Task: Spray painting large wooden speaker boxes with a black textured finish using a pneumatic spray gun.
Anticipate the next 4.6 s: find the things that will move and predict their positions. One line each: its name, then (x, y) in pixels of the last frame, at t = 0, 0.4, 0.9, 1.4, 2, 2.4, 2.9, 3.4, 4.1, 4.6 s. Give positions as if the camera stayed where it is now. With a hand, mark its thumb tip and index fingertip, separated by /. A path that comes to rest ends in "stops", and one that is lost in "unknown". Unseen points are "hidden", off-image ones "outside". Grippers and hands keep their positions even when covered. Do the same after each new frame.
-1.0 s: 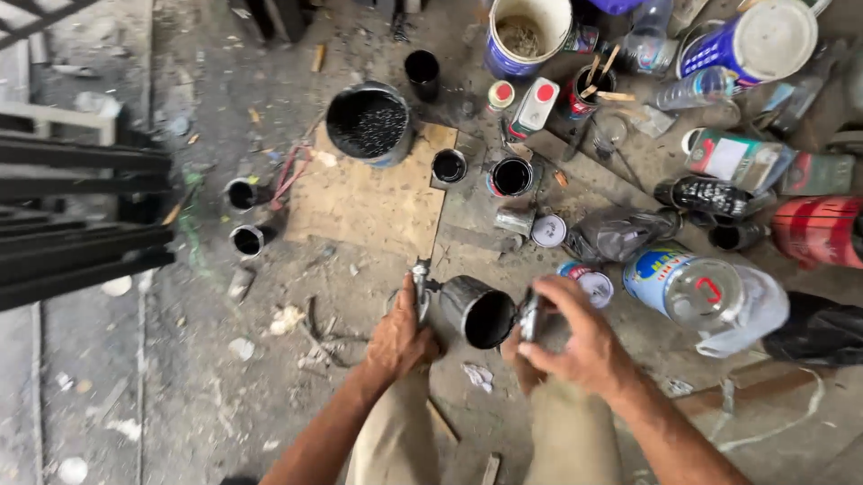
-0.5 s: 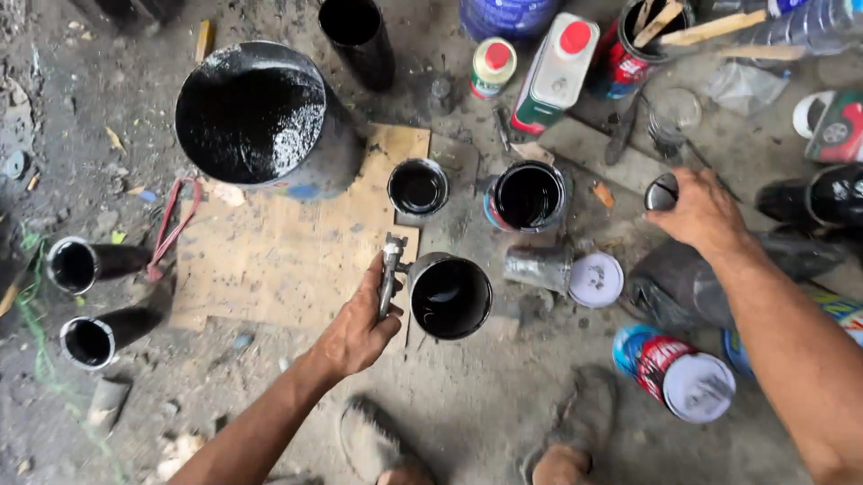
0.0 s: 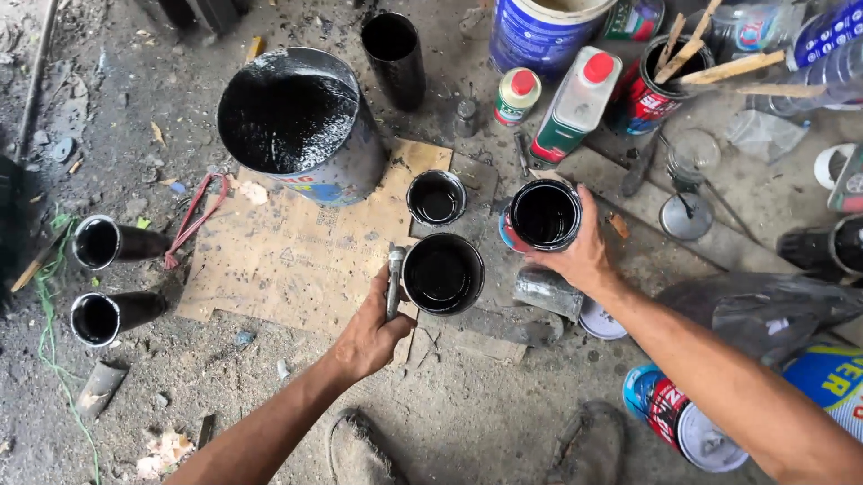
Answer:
metal spray gun with paint cup: (429, 275) (439, 268) (462, 263) (470, 267) (486, 266) (507, 263) (533, 255) (525, 267) (468, 258) (441, 289)
open red and blue can of black paint: (539, 218) (542, 207) (522, 222) (508, 233) (521, 243) (499, 267) (545, 269) (563, 268) (561, 200) (534, 213)
left hand: (410, 328)/(394, 270) (409, 330)/(396, 270) (425, 310)/(419, 253) (432, 317)/(413, 250) (444, 313)/(433, 255) (461, 303)/(458, 264) (485, 293)/(475, 248) (475, 301)/(462, 247) (423, 309)/(417, 245) (423, 326)/(410, 261)
right hand: (527, 259)/(584, 190) (526, 244)/(577, 168) (527, 237)/(569, 182) (547, 239)/(535, 225) (575, 258)/(529, 246) (555, 267)/(512, 259) (644, 288)/(567, 246) (638, 287)/(578, 251) (560, 232)/(599, 148) (626, 227)/(675, 181)

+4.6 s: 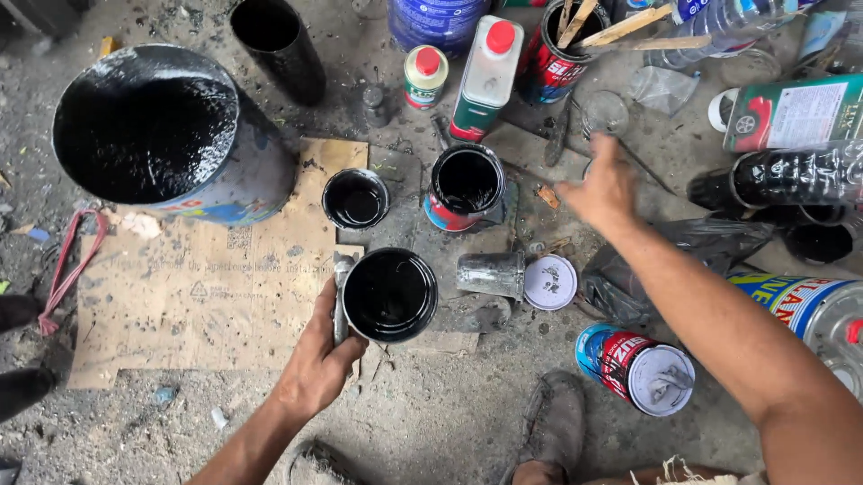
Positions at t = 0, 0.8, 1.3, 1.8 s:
metal spray gun with paint cup: (376, 294) (416, 276) (430, 278) hidden
round metal spray cup lid: hidden (463, 259) (467, 281) hidden
left hand: (362, 339)/(338, 269) (387, 322)/(371, 254) (403, 322)/(374, 245) unknown
right hand: (553, 192)/(591, 139) (481, 297)/(462, 216) (496, 351)/(467, 234) unknown

